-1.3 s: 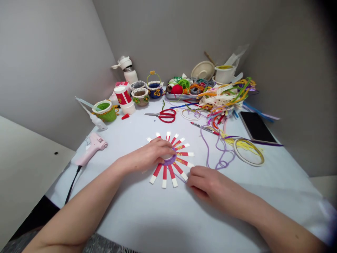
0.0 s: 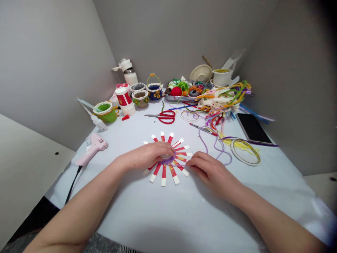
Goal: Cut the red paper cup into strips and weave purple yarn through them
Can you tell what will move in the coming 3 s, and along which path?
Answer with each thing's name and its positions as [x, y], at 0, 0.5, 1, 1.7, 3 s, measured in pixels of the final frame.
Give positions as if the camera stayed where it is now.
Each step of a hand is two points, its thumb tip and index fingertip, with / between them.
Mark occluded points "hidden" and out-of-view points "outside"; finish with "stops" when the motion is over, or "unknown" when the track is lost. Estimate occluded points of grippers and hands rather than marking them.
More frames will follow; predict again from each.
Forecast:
red paper cup cut into strips: [166, 156] [166, 156] [169, 161] [166, 156] [172, 160]
left hand: [164, 156]/[177, 161] [164, 157]/[175, 162] [172, 166]/[179, 168] [164, 160]/[175, 155] [173, 165]/[181, 153]
right hand: [194, 166]/[187, 169] [196, 167]/[193, 172] [193, 160]/[192, 163] [192, 163]/[189, 166] [191, 159]/[190, 163]

